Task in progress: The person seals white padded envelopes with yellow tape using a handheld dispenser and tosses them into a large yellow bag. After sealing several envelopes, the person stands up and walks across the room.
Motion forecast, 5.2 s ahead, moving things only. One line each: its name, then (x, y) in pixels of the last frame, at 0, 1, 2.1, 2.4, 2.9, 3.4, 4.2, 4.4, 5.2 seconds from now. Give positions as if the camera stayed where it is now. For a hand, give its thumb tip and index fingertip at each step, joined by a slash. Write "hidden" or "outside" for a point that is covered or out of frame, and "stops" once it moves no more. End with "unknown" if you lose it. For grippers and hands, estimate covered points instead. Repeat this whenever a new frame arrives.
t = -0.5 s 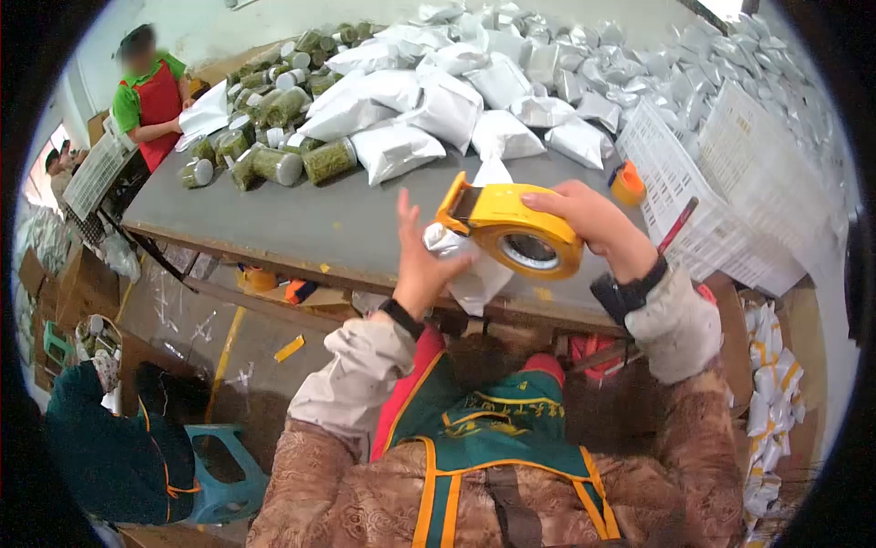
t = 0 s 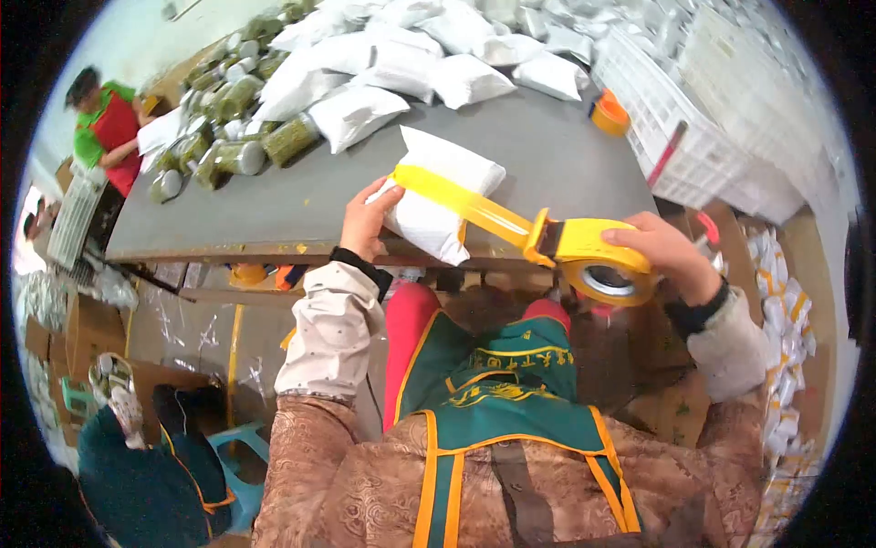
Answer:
white padded envelope: (441, 195) (440, 248) (409, 220) (392, 244) (368, 351) (334, 477) (352, 478) (350, 486) (337, 486)
yellow tape dispenser: (597, 259) (525, 290) (551, 162) (552, 165) hidden hidden hidden hidden hidden
left hand: (398, 189)/(393, 184) (398, 244)/(404, 243) (359, 250)/(379, 240) (350, 290)/(367, 275) (384, 410)/(347, 393) (370, 506)/(343, 482) (373, 500)/(361, 478) (376, 508)/(362, 492) (349, 505)/(348, 486)
right hand: (606, 231)/(601, 250) (499, 286)/(532, 284) (547, 179)/(566, 160) (449, 266)/(439, 224) (401, 315)/(379, 315) (317, 288)/(265, 243) (362, 436)/(316, 407) (355, 449)/(310, 421) (330, 344)/(315, 310)

